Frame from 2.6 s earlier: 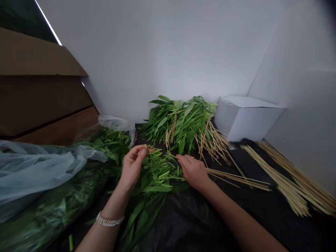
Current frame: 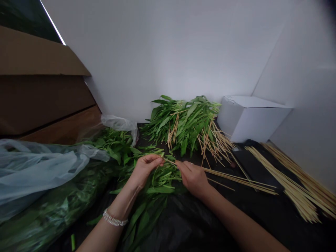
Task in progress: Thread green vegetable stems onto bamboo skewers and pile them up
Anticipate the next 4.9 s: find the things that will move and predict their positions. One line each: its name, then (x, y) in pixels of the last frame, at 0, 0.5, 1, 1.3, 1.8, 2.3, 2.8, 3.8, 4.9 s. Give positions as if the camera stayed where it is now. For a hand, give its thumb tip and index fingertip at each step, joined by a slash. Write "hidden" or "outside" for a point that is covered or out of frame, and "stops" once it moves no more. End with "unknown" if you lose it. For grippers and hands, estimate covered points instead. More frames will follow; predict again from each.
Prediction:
bamboo skewer: (195, 173) (196, 171) (198, 167) (195, 167) (194, 169) (194, 170) (196, 172) (194, 172) (196, 166)
green vegetable stem: (161, 157) (171, 158) (175, 154) (174, 156) (171, 159) (170, 159) (170, 160) (170, 160) (177, 154)
green vegetable stem: hidden hidden hidden (151, 154) (156, 156) (157, 157) (158, 155) (165, 161) (171, 156)
left hand: (163, 159)/(162, 158) (168, 161)/(169, 166) (169, 176)/(168, 175) (152, 150)/(152, 147) (158, 155)/(157, 151) (159, 154)/(160, 151) (161, 156)/(162, 153) (166, 162)/(166, 164) (148, 148)/(154, 146)
right hand: (182, 168)/(176, 162) (183, 165)/(177, 159) (186, 161)/(181, 156) (184, 163)/(180, 157) (182, 166)/(176, 160) (181, 166)/(176, 160) (182, 167)/(176, 161) (181, 167)/(175, 162) (187, 161)/(182, 157)

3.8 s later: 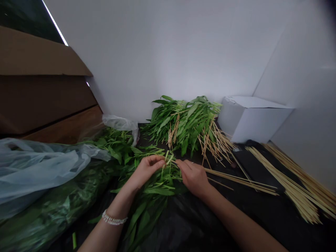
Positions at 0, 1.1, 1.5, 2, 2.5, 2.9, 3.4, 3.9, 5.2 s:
green vegetable stem: (171, 160) (177, 154) hidden hidden hidden hidden hidden hidden hidden
green vegetable stem: (165, 160) (172, 156) (166, 161) (166, 160) (166, 160) (166, 160) (166, 160) (166, 160) hidden
green vegetable stem: hidden (142, 168) (157, 156) (158, 157) (158, 157) (159, 157) (158, 156) (158, 156) hidden
left hand: (166, 162)/(166, 164) (149, 148)/(155, 146) (160, 156)/(161, 153) (160, 156)/(162, 153) (160, 156)/(162, 154) (161, 157)/(162, 154) (160, 156)/(159, 155) (160, 156)/(160, 156) (156, 157)/(159, 153)
right hand: (182, 166)/(176, 161) (187, 161)/(183, 157) (182, 166)/(176, 162) (182, 166)/(177, 162) (182, 166)/(177, 162) (182, 167)/(176, 162) (182, 166)/(177, 161) (182, 166)/(177, 161) (185, 164)/(181, 161)

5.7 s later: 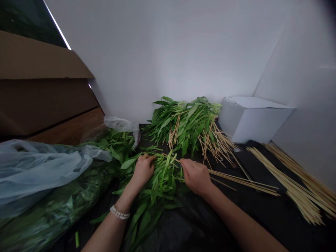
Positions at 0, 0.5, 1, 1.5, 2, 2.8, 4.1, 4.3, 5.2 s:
green vegetable stem: (136, 160) (137, 159) (144, 154) (141, 154) (144, 154) (147, 154) hidden hidden hidden
left hand: (150, 164)/(156, 158) (156, 161)/(156, 160) (158, 155)/(158, 152) (156, 153)/(155, 150) (161, 156)/(160, 152) (164, 158)/(162, 155) (164, 166)/(169, 164) (162, 162)/(163, 163) (165, 162)/(169, 155)
right hand: (184, 165)/(180, 163) (183, 165)/(179, 163) (182, 166)/(179, 164) (182, 167)/(178, 164) (182, 166)/(178, 163) (182, 167)/(177, 164) (183, 169)/(182, 173) (183, 168)/(182, 171) (182, 166)/(183, 170)

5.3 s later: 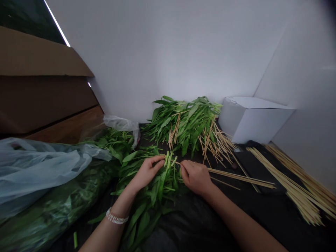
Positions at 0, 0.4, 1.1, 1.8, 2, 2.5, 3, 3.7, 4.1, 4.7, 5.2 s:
bamboo skewer: (198, 171) (197, 169) (196, 170) (196, 171) (196, 172) (196, 172) (196, 173) (203, 160) (201, 163) (200, 163) (194, 167)
green vegetable stem: hidden (152, 155) (155, 154) (158, 155) (158, 155) (159, 156) (161, 158) hidden hidden hidden hidden
green vegetable stem: hidden hidden hidden hidden hidden hidden hidden hidden hidden (149, 160) (143, 167)
left hand: (166, 162)/(170, 158) (160, 155)/(162, 155) (158, 154)/(158, 151) (161, 156)/(160, 153) (161, 156)/(161, 153) (162, 157)/(161, 156) (163, 158)/(163, 158) (168, 172)/(165, 174) unknown
right hand: (183, 166)/(183, 170) (184, 165)/(183, 169) (182, 165)/(179, 165) (181, 166)/(179, 165) (181, 166)/(179, 165) (181, 167)/(178, 166) (181, 167)/(178, 167) (196, 157)/(194, 159) (193, 158)/(191, 160) (193, 160)/(190, 160) (185, 166)/(183, 166)

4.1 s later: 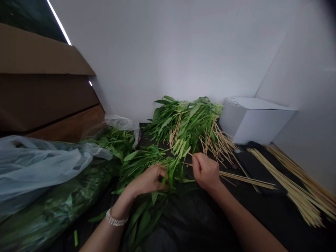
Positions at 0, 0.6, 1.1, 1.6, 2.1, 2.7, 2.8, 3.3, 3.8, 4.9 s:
bamboo skewer: (202, 163) (201, 163) (196, 167) (195, 168) (197, 170) (197, 172) (197, 172) (197, 173) (196, 175) (195, 175)
green vegetable stem: hidden (150, 159) (144, 166) (146, 152) (160, 155) stops
right hand: (195, 158)/(192, 160) (195, 160)/(191, 159) (187, 165)/(184, 166) (183, 166)/(181, 165) (183, 165)/(181, 164) (183, 166)/(179, 164) (183, 166)/(179, 164) (182, 167)/(179, 165) (181, 168)/(177, 167) (181, 169)/(177, 169)

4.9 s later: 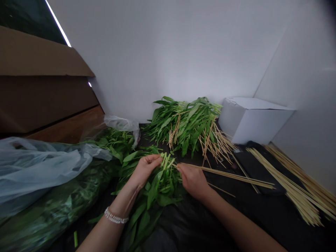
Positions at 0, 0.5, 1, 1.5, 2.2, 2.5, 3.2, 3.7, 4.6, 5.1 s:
bamboo skewer: (194, 175) (194, 175) (191, 172) (173, 150) (212, 127) (216, 127) (214, 126) stops
bamboo skewer: hidden hidden hidden hidden hidden (222, 173) (221, 174) (215, 173) (204, 167) (201, 170)
green vegetable stem: hidden hidden hidden hidden hidden hidden hidden (168, 179) (149, 153) (158, 158)
left hand: (165, 159)/(165, 160) (166, 161)/(166, 161) (170, 166)/(172, 161) (146, 148)/(147, 149) (161, 158)/(161, 158) (162, 158)/(161, 158) (166, 161)/(165, 167) (170, 183)/(170, 178) (157, 152)/(157, 151) (167, 162)/(164, 158)
right hand: (180, 169)/(176, 170) (180, 169)/(176, 171) (178, 168)/(175, 167) (191, 156)/(188, 154) (215, 145)/(214, 136) (221, 144)/(219, 134) (195, 164)/(195, 165) (193, 164)/(192, 165) (187, 160)/(184, 160) (183, 164)/(180, 162)

